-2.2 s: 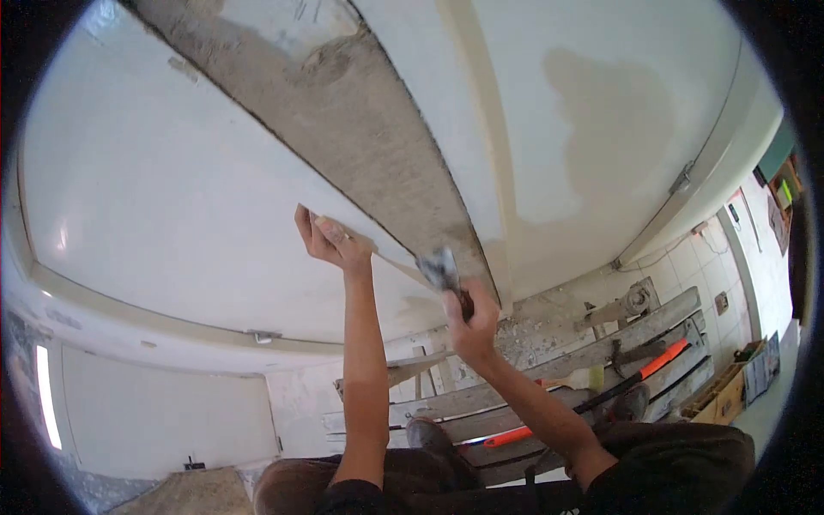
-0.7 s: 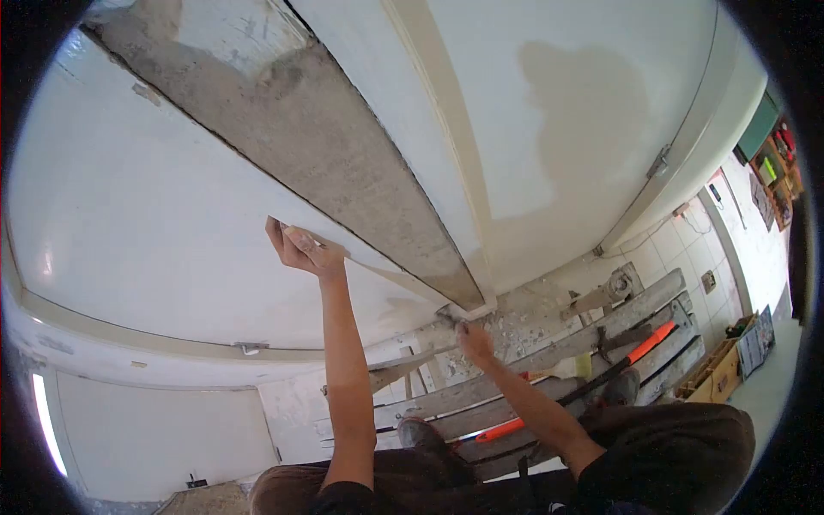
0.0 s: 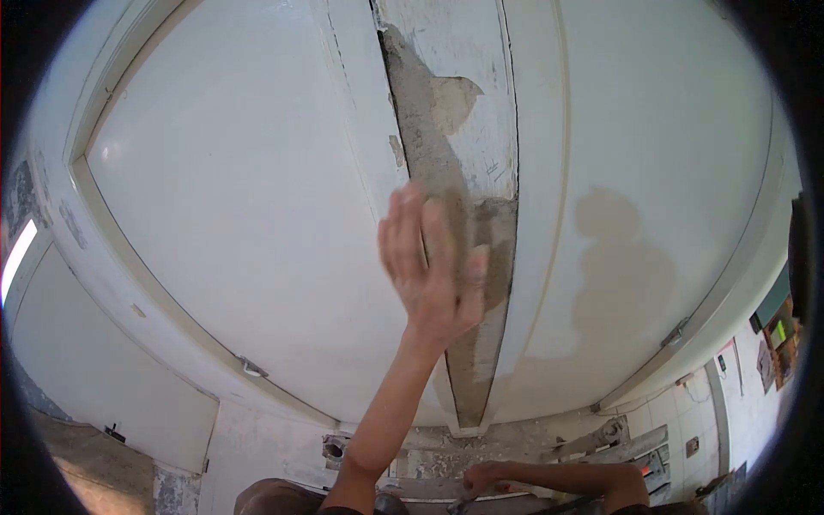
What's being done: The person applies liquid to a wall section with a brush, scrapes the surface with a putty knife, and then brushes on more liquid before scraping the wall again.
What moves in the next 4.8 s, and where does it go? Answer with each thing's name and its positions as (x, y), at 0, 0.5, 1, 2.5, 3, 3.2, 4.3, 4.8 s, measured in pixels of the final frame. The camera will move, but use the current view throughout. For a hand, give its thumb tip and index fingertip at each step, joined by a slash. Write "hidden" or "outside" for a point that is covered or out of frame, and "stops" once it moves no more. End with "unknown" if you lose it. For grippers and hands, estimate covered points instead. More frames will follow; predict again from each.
metal putty knife with dark handle: (461, 500) hidden hidden (491, 128) (499, 131) (497, 128) (490, 143) (485, 144)
right hand: (468, 497)/(470, 488) (472, 503)/(481, 489) (462, 479)/(471, 478) (508, 147)/(502, 98) (509, 152)/(510, 106) (505, 146)/(510, 102) (498, 167)/(500, 124) (493, 163)/(496, 119)

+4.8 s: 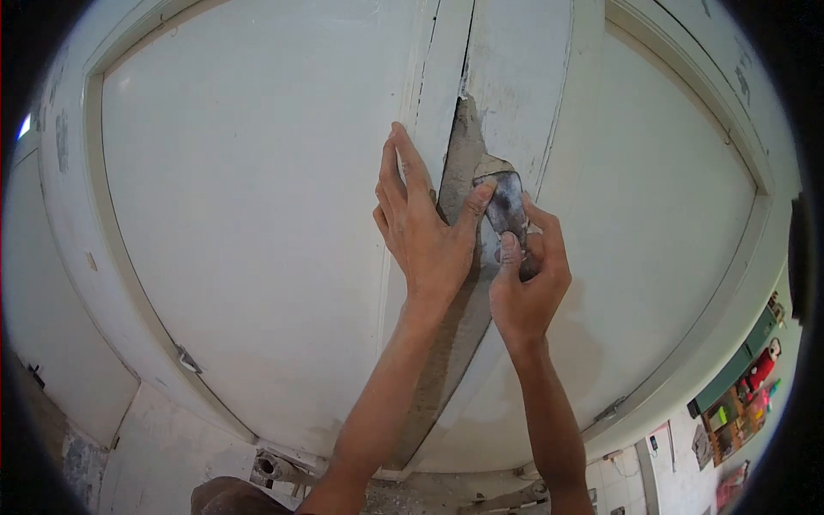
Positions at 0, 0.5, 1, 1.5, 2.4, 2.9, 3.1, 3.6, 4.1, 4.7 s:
metal putty knife with dark handle: (510, 220) (515, 217) (524, 218) (494, 232) (525, 220) (520, 218) (524, 216) (514, 217) (507, 222) (532, 225)
left hand: (495, 188)/(394, 132) (478, 178)/(401, 128) (459, 179)/(404, 125) (464, 179)/(401, 121) (462, 187)/(404, 128) (461, 191)/(407, 128) (471, 190)/(408, 127) (475, 177)/(403, 122) (468, 169)/(407, 119) (465, 166)/(388, 116)
right hand: (512, 237)/(526, 203) (521, 226)/(534, 195) (530, 237)/(540, 202) (506, 252)/(504, 216) (540, 238)/(540, 204) (535, 231)/(537, 198) (535, 234)/(536, 199) (522, 240)/(528, 201) (513, 242)/(522, 205) (530, 245)/(544, 213)

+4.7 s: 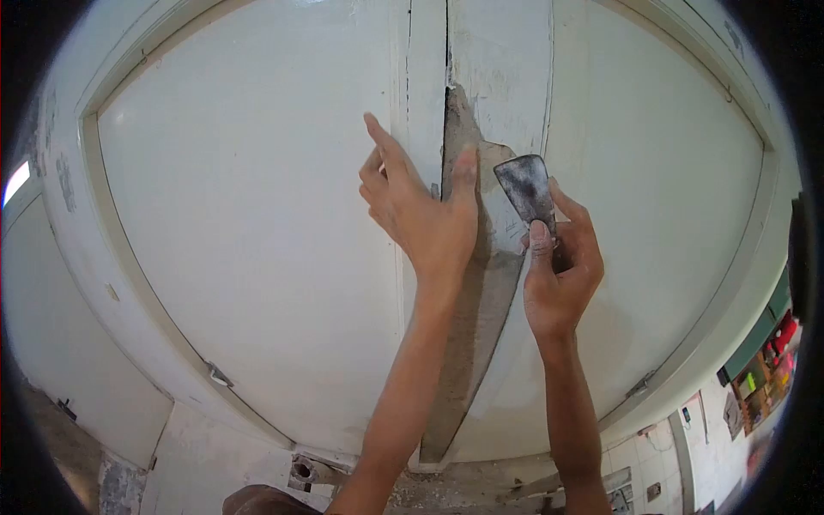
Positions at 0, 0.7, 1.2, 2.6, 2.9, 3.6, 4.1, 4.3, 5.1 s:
metal putty knife with dark handle: (534, 209) (493, 216) (491, 215) (486, 203) (494, 216) (492, 212) (486, 214) (492, 173) (506, 158)
left hand: (458, 157)/(373, 118) (404, 183)/(424, 192) (467, 184)/(389, 133) (431, 181)/(445, 200) (432, 188)/(442, 201) (439, 195)/(445, 197) (430, 195)/(444, 219) (442, 192)/(443, 199) (480, 217)/(462, 166)
right hand: (535, 229)/(546, 194) (491, 242)/(513, 204) (485, 234)/(508, 205) (484, 218)/(506, 190) (490, 236)/(510, 208) (491, 227)/(508, 201) (485, 234)/(502, 206) (492, 191)/(511, 164) (517, 184)/(517, 133)

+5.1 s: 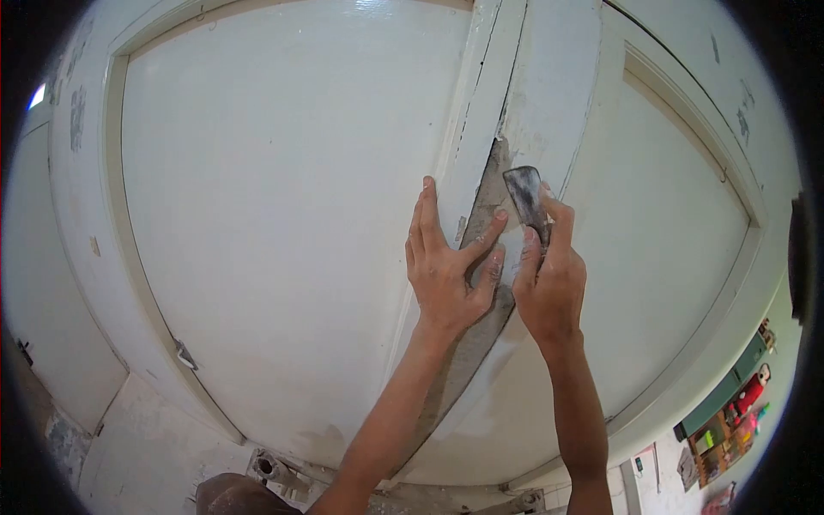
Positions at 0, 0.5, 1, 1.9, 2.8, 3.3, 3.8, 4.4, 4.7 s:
left hand: (498, 253)/(494, 208) (528, 229)/(508, 174) (530, 231)/(513, 183) (535, 229)/(515, 181) (542, 233)/(511, 181) (527, 237)/(516, 184) (541, 234)/(507, 179) (533, 241)/(517, 186) (531, 232)/(511, 177)
right hand: (536, 232)/(545, 191) (535, 228)/(543, 194) (533, 221)/(546, 191) (532, 213)/(553, 178) (538, 219)/(551, 179) (527, 221)/(547, 181) (530, 218)/(542, 175) (523, 228)/(546, 186) (525, 213)/(540, 167)

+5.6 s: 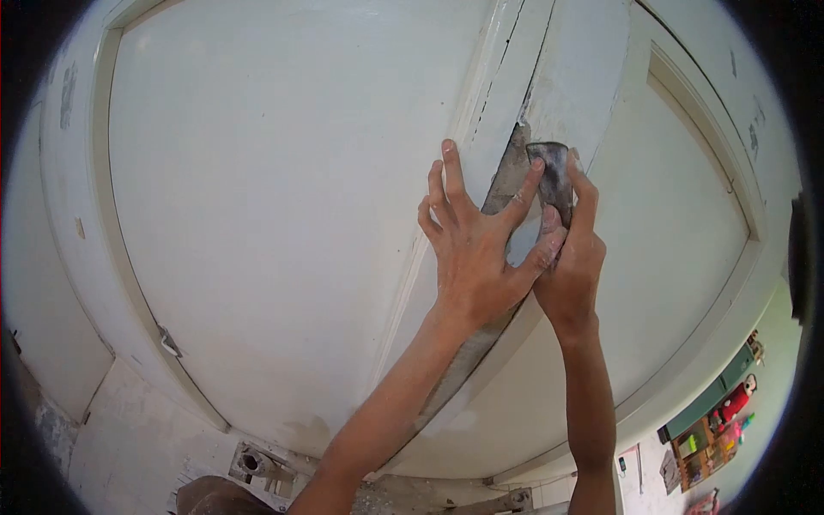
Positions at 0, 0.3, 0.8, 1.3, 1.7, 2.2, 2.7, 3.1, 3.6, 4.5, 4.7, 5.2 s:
metal putty knife with dark handle: (556, 191) (555, 193) (552, 178) (555, 174) (553, 180) (553, 170) (558, 189) (549, 182) (548, 185) (546, 181) (553, 182) (553, 177)
left hand: (559, 238)/(528, 172) (558, 235)/(532, 171) (558, 233)/(529, 171) (556, 230)/(524, 169) (564, 232)/(532, 170) (561, 233)/(529, 170) (563, 238)/(531, 175) (553, 223)/(525, 169) (554, 226)/(527, 171) (547, 220)/(522, 166) (554, 225)/(527, 166) (557, 214)/(524, 157)
right hand: (556, 205)/(575, 159) (558, 208)/(572, 160) (556, 197)/(568, 146) (559, 193)/(570, 138) (557, 202)/(565, 142) (556, 204)/(566, 130) (558, 214)/(571, 148) (541, 204)/(562, 144) (544, 204)/(565, 150) (547, 198)/(559, 149) (558, 200)/(571, 148) (552, 192)/(570, 140)

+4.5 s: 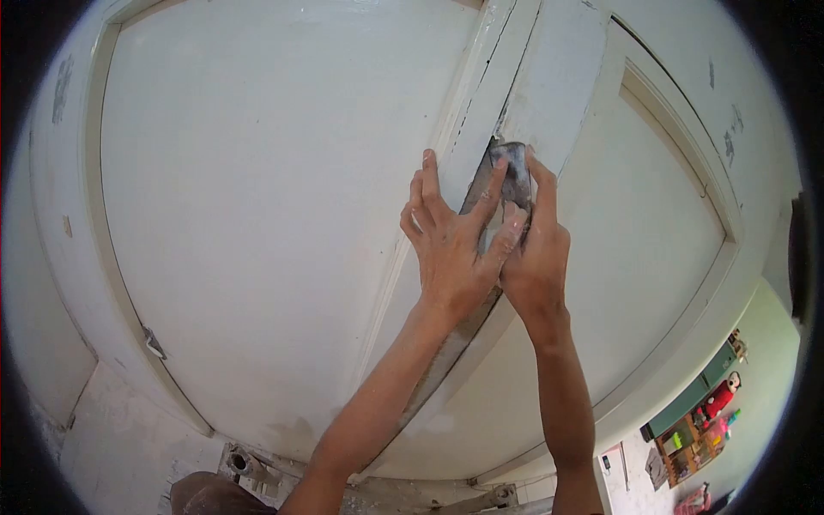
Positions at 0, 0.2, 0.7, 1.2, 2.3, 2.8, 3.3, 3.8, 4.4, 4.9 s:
metal putty knife with dark handle: (516, 188) (523, 189) (523, 185) (521, 178) (526, 171) (566, 191) (599, 174) (479, 498) hidden hidden
paintbrush with red-tipped cream handle: hidden hidden hidden hidden hidden hidden hidden outside outside (481, 482)
left hand: (517, 222)/(495, 174) (523, 227)/(500, 175) (526, 217)/(497, 166) (523, 209)/(494, 165) (515, 212)/(490, 165) (488, 326)/(500, 284) (502, 323)/(505, 278) (406, 489)/(405, 485) outside (455, 493)/(458, 480)
right hand: (517, 203)/(529, 160) (527, 205)/(540, 159) (521, 198)/(539, 152) (519, 194)/(539, 145) (528, 191)/(543, 140) (570, 211)/(587, 159) (605, 201)/(625, 145) (486, 499)/(488, 498) outside (499, 497)/(493, 500)

